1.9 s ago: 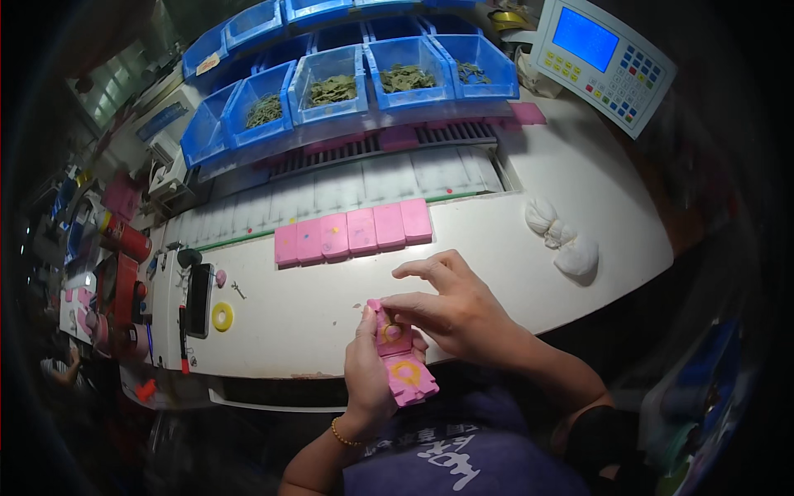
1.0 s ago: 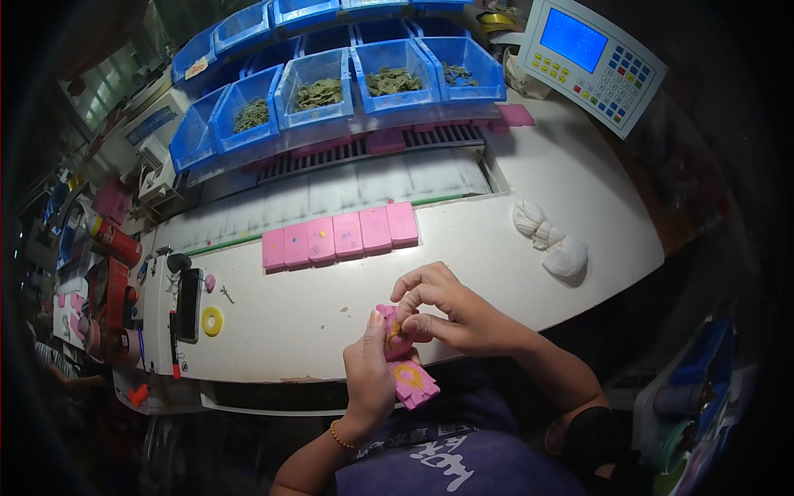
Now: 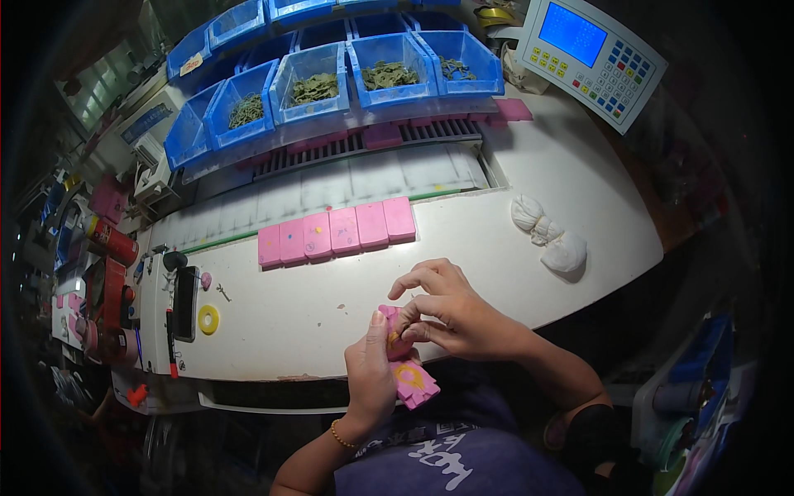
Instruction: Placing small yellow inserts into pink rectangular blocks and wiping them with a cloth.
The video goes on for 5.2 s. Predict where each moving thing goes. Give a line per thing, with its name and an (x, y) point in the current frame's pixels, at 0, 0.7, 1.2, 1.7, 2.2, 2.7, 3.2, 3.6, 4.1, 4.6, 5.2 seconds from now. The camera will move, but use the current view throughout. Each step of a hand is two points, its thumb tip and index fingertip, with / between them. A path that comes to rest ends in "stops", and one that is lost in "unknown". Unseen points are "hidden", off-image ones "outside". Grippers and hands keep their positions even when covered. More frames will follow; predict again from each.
pink rubber mold block: (404, 358) (403, 326) (405, 322) (415, 322) (412, 319) (412, 319) (409, 319) (410, 320) (407, 319) (403, 319) (395, 318)
left hand: (374, 315)/(408, 329) (377, 317)/(400, 303) (383, 313)/(384, 292) (410, 314)/(409, 308) (411, 317)/(408, 309) (412, 319)/(409, 310) (409, 318)/(407, 309) (403, 315)/(402, 307) (391, 310)/(391, 303) (385, 308)/(384, 301) (371, 306)/(376, 299)
right hand: (410, 337)/(409, 328) (404, 305)/(395, 294) (418, 325)/(415, 302) (423, 333)/(424, 315) (421, 327)/(429, 323) (421, 324)/(427, 326) (422, 323)/(425, 322) (425, 327)/(426, 316) (420, 341)/(425, 325) (421, 336)/(425, 325) (422, 313)/(421, 300)

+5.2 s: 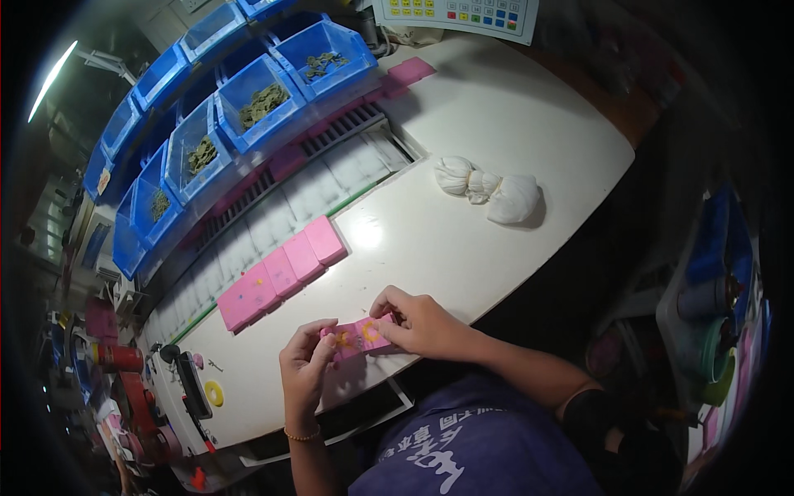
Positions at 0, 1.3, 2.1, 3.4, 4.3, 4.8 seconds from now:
pink rubber mold block: (359, 337) (289, 384) (282, 386) (269, 417) (273, 384) (297, 409)
knotted white cloth pouch: (491, 191) (491, 191) (491, 191) (325, 364) (445, 263) (445, 263)
olive wax ring with stem: hidden (319, 365) (337, 362) (358, 299) stops
left hand: (330, 335)/(334, 325) (280, 342)/(329, 325) (288, 335)/(338, 348) (284, 346)/(332, 335) (289, 339)/(330, 324) (361, 361)/(353, 348)
right hand: (382, 322)/(378, 310) (346, 369)/(335, 354) (354, 363)/(348, 353) (379, 370)/(326, 375) (386, 347)/(362, 310) (369, 363)/(357, 343)

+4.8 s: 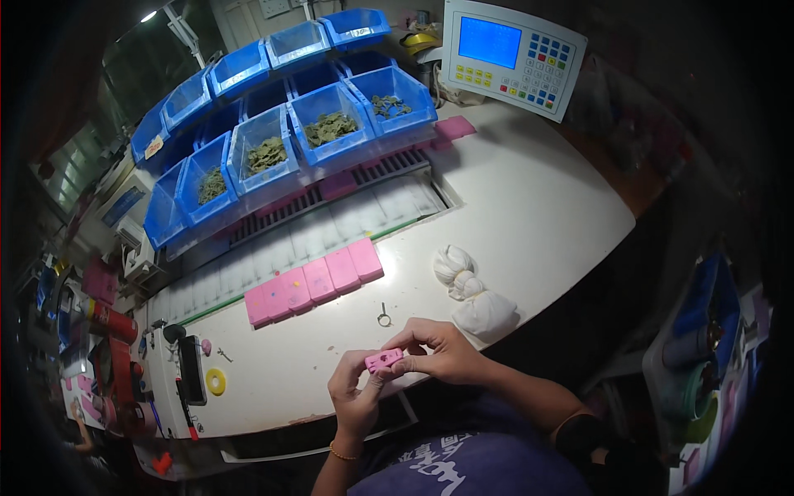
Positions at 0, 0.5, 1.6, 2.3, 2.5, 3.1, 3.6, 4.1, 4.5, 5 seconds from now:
pink rubber mold block: (385, 361) (385, 351) (337, 359) (229, 268) (229, 270) (181, 282) stops
olive wax ring with stem: (385, 317) (385, 317) (385, 317) (405, 292) (409, 279) (379, 311) (382, 323) (375, 338) (376, 345) (361, 330)
left hand: (385, 367)/(378, 355) (384, 365)/(377, 350) (347, 358)/(339, 344) (243, 271)/(228, 263) (232, 264)/(217, 259) (374, 336)/(380, 331) (377, 342)/(380, 341) (375, 350)/(372, 349) (367, 418)/(362, 418) (346, 408)/(343, 407)
right hand: (393, 368)/(384, 350) (396, 361)/(387, 339) (423, 312)/(417, 299) (410, 298)/(409, 297) (407, 289)/(394, 293) (380, 323)/(357, 313) (382, 335)/(370, 332) (377, 345)/(377, 340) (380, 346)/(380, 341) (369, 337)/(372, 331)

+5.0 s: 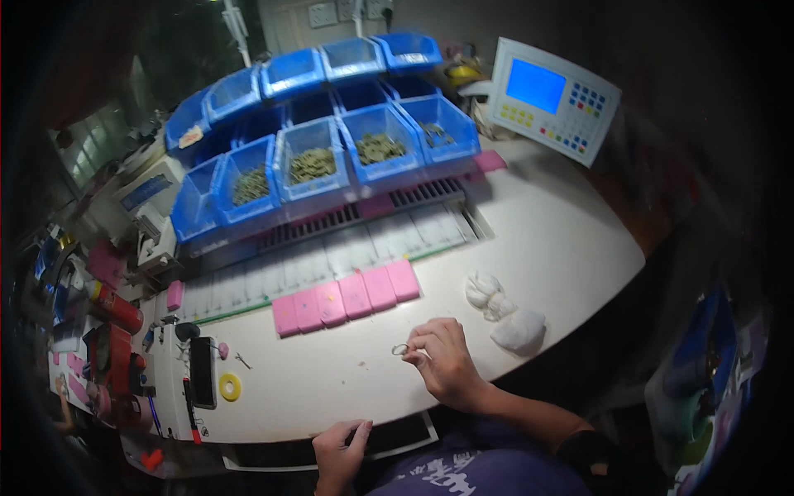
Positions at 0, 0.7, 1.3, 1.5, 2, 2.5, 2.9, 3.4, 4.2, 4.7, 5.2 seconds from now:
pink rubber mold block: (403, 280) (403, 280) (403, 280) (403, 280) (403, 280) (417, 294) (415, 366) (416, 374) (419, 374) (422, 374) (426, 378)
knotted white cloth pouch: (506, 314) (519, 297) (527, 285) (527, 278) stops
left hand: (368, 425)/(364, 424) (347, 393)/(345, 394) (349, 402)/(348, 406) (367, 426)/(370, 428) (394, 453)/(388, 452) (394, 405)/(414, 400) (431, 379)/(417, 360) (428, 387)/(410, 360) (429, 387)/(409, 360) (433, 387)/(415, 359) (437, 391)/(421, 358)
right hand: (405, 357)/(410, 351) (267, 186)/(275, 175) (491, 299)/(491, 269) (443, 328)/(449, 291) (344, 447)/(323, 425) (413, 322)/(399, 263) (433, 385)/(413, 349) (439, 397)/(417, 369) (431, 385)/(415, 370) (433, 359)/(417, 364) (423, 373)/(412, 367)

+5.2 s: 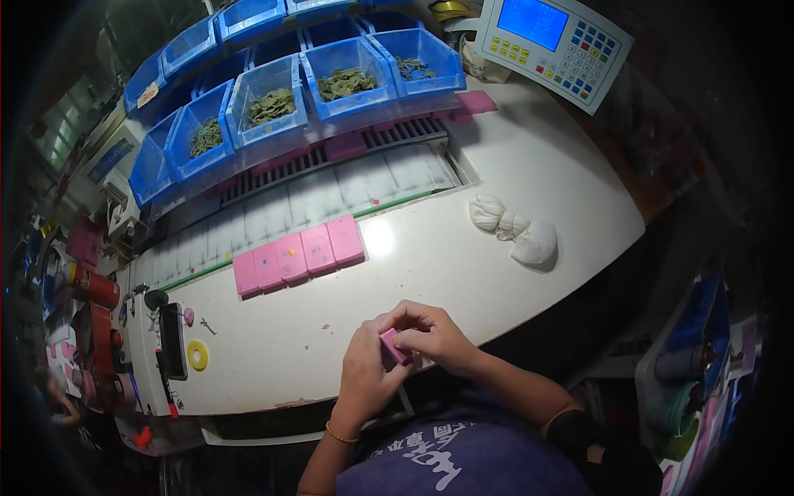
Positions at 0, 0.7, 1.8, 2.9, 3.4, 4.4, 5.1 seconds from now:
pink rubber mold block: (395, 346) (391, 340) (372, 342) (362, 343) (347, 348) (376, 359) (382, 356)
olive wax ring with stem: hidden hidden hidden hidden (333, 334) (365, 338) (372, 345)
left hand: (409, 358)/(391, 319) (402, 357)/(384, 327) (375, 362)/(361, 335) (348, 339)/(351, 339) (297, 324)/(345, 304) (336, 331)/(375, 330) (339, 330)/(378, 341)
right hand: (393, 338)/(381, 330) (387, 360)/(376, 316) (385, 341)/(367, 310) (389, 350)/(371, 324) (384, 385)/(374, 362) (379, 339)/(369, 323) (385, 347)/(377, 337)

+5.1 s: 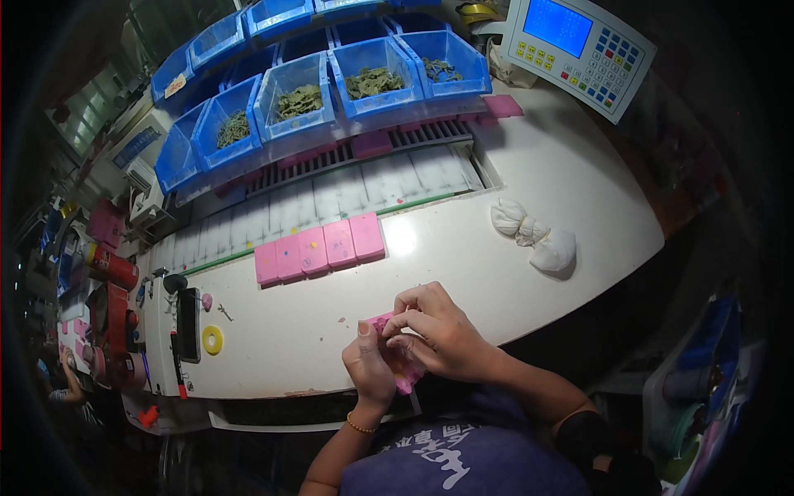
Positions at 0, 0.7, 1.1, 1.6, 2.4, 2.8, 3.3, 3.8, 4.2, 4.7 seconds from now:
pink rubber mold block: (395, 352) (395, 352) (393, 352) (392, 352) (334, 349) (356, 347) (355, 335) (379, 344) (391, 357) (338, 334)
knotted white cloth pouch: (537, 236) (537, 236) (537, 236) (537, 236) (537, 236) (480, 268) (390, 386) (509, 263) stops
olive wax ring with stem: (386, 340) (384, 340) (385, 347) (387, 350) (402, 284) stops
left hand: (355, 324)/(392, 337) (351, 321)/(398, 331) (347, 319)/(395, 317) (352, 321)/(395, 320) (289, 321)/(334, 313) (316, 313)/(361, 308) (322, 319)/(363, 316) (344, 337)/(381, 326) (393, 361)/(388, 341) (341, 338)/(327, 313)
right hand: (398, 343)/(392, 333) (397, 341)/(393, 332) (397, 356)/(394, 343) (395, 353)/(393, 345) (479, 259)/(484, 235) (490, 290)/(470, 263) (421, 402)/(373, 394) (407, 355)/(396, 314) (405, 355)/(391, 336) (418, 273)/(401, 261)

